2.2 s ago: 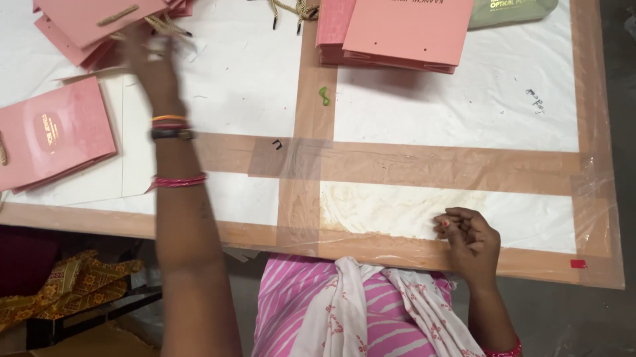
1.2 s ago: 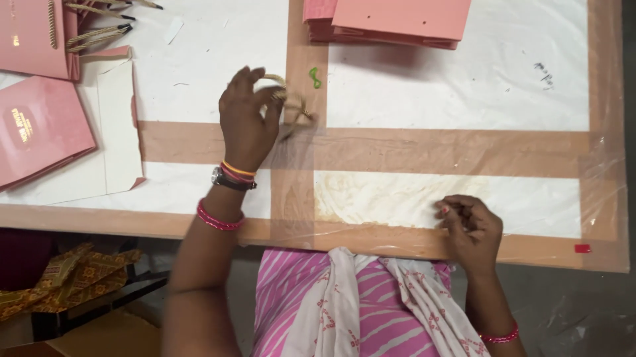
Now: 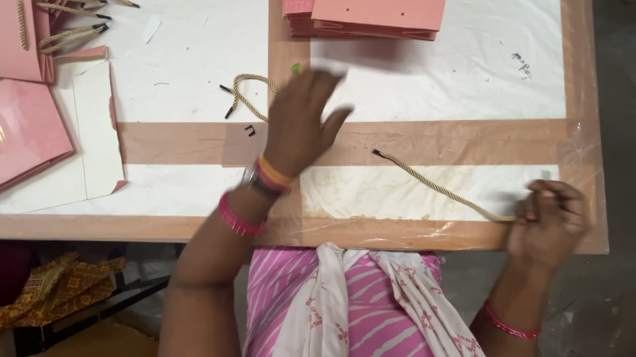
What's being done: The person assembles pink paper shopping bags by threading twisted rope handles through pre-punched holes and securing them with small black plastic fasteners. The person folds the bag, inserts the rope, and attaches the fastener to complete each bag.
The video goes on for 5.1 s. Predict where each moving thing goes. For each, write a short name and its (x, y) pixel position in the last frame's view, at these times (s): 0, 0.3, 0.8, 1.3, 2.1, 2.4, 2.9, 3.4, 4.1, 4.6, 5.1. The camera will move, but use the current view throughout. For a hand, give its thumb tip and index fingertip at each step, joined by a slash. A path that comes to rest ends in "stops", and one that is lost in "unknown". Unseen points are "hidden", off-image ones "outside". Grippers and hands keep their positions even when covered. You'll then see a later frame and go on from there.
pink paper bag: (378, 14) outside (428, 78) (392, 166) (416, 177) (410, 175) (416, 150) (444, 122) (433, 104) (451, 101) (439, 104)
gold twisted rope handle: (447, 193) (439, 189) (625, 250) (490, 210) (461, 193) (461, 192) (468, 198) (426, 182) hidden hidden (400, 152)
left hand: (351, 109)/(342, 74) (350, 34)/outside (347, 79)/(340, 46) (350, 115)/(346, 95) (376, 146)/(379, 137) (379, 146)/(380, 129) (373, 144)/(372, 123) (383, 160)/(390, 147) (387, 162)/(397, 140) (382, 157)/(389, 139) (379, 146)/(383, 132)
right hand: (550, 189)/(552, 195) (511, 185)/(514, 181) (542, 193)/(537, 186) (422, 180)/(421, 174) (398, 137)/(400, 134) (390, 139)/(393, 135) (383, 139)/(387, 138) (402, 161)/(403, 163) (414, 153)/(414, 152) (402, 161)/(402, 154) (392, 149)/(395, 143)

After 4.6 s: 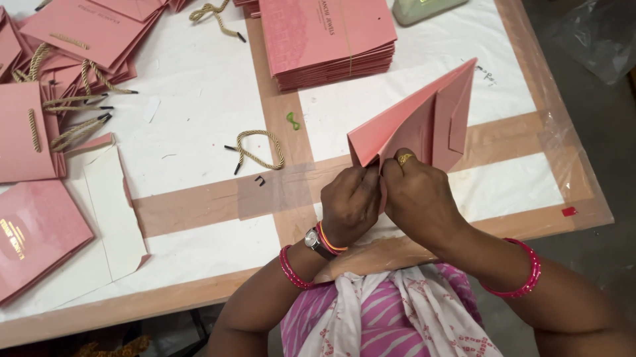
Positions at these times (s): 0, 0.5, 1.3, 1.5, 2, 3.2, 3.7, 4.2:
pink paper bag: (422, 124) (417, 128) (427, 135) (427, 136) (418, 139) (416, 134) (412, 133) (420, 143)
gold twisted rope handle: hidden (392, 173) (416, 219) (412, 219) hidden (396, 165) (390, 156) (394, 156)
left hand: (378, 181)/(379, 164) (372, 171)/(373, 159) (376, 174)/(379, 166) (377, 175)/(379, 168) (377, 175)/(375, 173) (372, 167)/(370, 163) (363, 169)/(365, 142) (367, 169)/(374, 145)
right hand: (396, 181)/(394, 174) (384, 172)/(386, 166) (403, 164)/(394, 156) (398, 168)/(388, 160) (391, 172)/(389, 168) (383, 158)/(382, 161) (385, 158)/(385, 149) (388, 156)/(384, 153)

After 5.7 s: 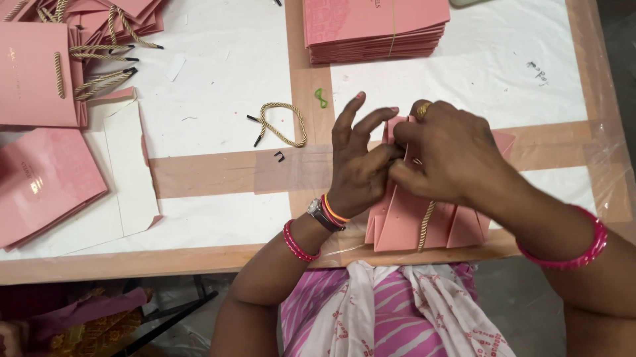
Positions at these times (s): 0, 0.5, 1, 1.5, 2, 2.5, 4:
pink paper bag: (437, 198) (426, 220) (426, 217) (428, 218) (435, 223) (473, 162) (470, 156)
gold twisted rope handle: (427, 216) (405, 214) (401, 211) (401, 206) (401, 209) (426, 152) (448, 137)
left hand: (394, 153)/(398, 154) (390, 170)/(401, 168) (390, 170)/(393, 172) (385, 170)/(389, 170) (360, 135)/(364, 130) (385, 190)/(388, 164) (404, 175)/(405, 160)
right hand: (399, 165)/(407, 145) (412, 172)/(405, 166) (415, 181)/(397, 175) (404, 182)/(395, 177) (416, 176)/(403, 170) (433, 121)/(421, 116) (429, 168)/(428, 161)

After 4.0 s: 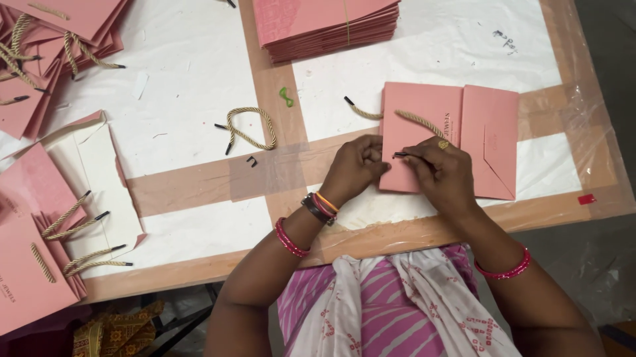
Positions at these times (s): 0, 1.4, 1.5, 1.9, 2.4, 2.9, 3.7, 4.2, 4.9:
pink paper bag: (449, 137) (449, 129) (451, 129) (449, 129) (448, 134) (429, 133) (423, 172) (428, 176) (446, 181)
gold twisted rope handle: (422, 122) (425, 129) (425, 128) (419, 128) (419, 128) (403, 117) (414, 188) (416, 191) (407, 174)
left hand: (386, 165)/(385, 149) (389, 168)/(388, 162) (390, 169)/(390, 161) (388, 171)/(390, 164) (375, 168)/(386, 155) (383, 165)/(385, 158) (380, 170)/(375, 166) (382, 179)/(380, 170) (349, 148)/(347, 142)
right hand: (408, 155)/(405, 149) (401, 171)/(407, 173) (403, 167)/(406, 172) (400, 164)/(403, 168) (397, 166)/(405, 168) (396, 158)/(400, 154) (384, 172)/(377, 169) (393, 170)/(385, 168) (410, 173)/(403, 174)

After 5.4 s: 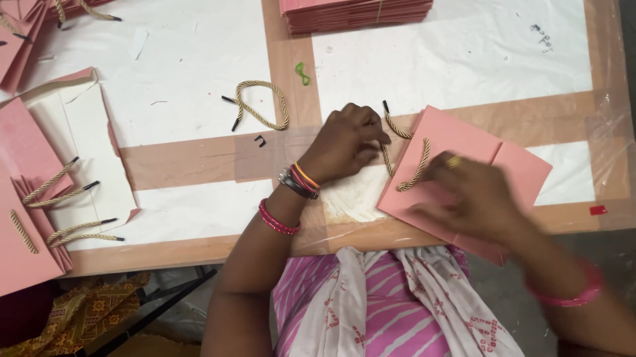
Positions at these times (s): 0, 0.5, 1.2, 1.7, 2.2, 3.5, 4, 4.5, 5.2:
pink paper bag: (465, 178) (452, 200) (446, 199) (445, 204) (444, 209) (430, 178) (437, 155) stops
gold twisted rope handle: (421, 167) (418, 178) (395, 167) (403, 187) (412, 177) (352, 154) stops
gold twisted rope handle: (266, 85) (266, 85) (266, 85) (266, 85) (266, 85) (254, 86) (233, 31) (460, 194) (546, 155)
left hand: (378, 156)/(386, 143) (375, 159)/(369, 152) (372, 158)/(372, 153) (362, 138)/(363, 128) (400, 145)/(396, 140) (291, 111)/(273, 112) (248, 65)/(238, 54) (418, 203)/(427, 196) (363, 120)/(359, 104)
right hand: (416, 204)/(423, 180) (413, 194)/(426, 183) (395, 191)/(388, 173) (395, 192)/(383, 178) (429, 159)/(420, 146) (460, 167)/(472, 159) (426, 239)/(426, 211) (513, 157)/(491, 139) (480, 126)/(490, 137)

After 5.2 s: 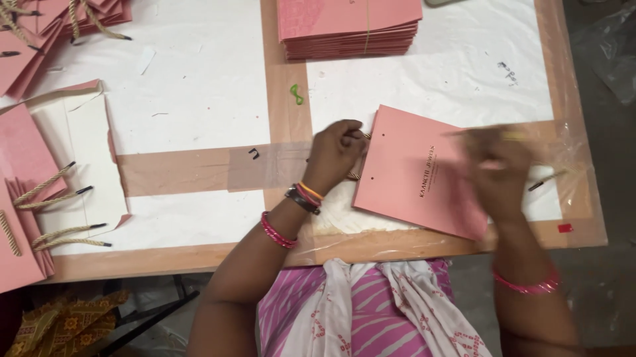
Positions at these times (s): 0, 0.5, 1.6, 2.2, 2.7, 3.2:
pink paper bag: (425, 172) (430, 168) (432, 170) (429, 172) (436, 174) (444, 179)
gold twisted rope handle: (532, 174) (482, 150) (490, 174) (474, 192) (490, 193) (484, 205)
left hand: (362, 138)/(359, 123) (389, 148)/(391, 137) (399, 157)/(398, 151) (399, 164)/(397, 155) (399, 162)/(397, 150) (400, 161)/(401, 151)
right hand: (471, 147)/(480, 157) (407, 143)/(408, 139) (414, 159)/(423, 162) (408, 158)/(415, 165) (410, 166)/(422, 161) (409, 157)/(414, 159)

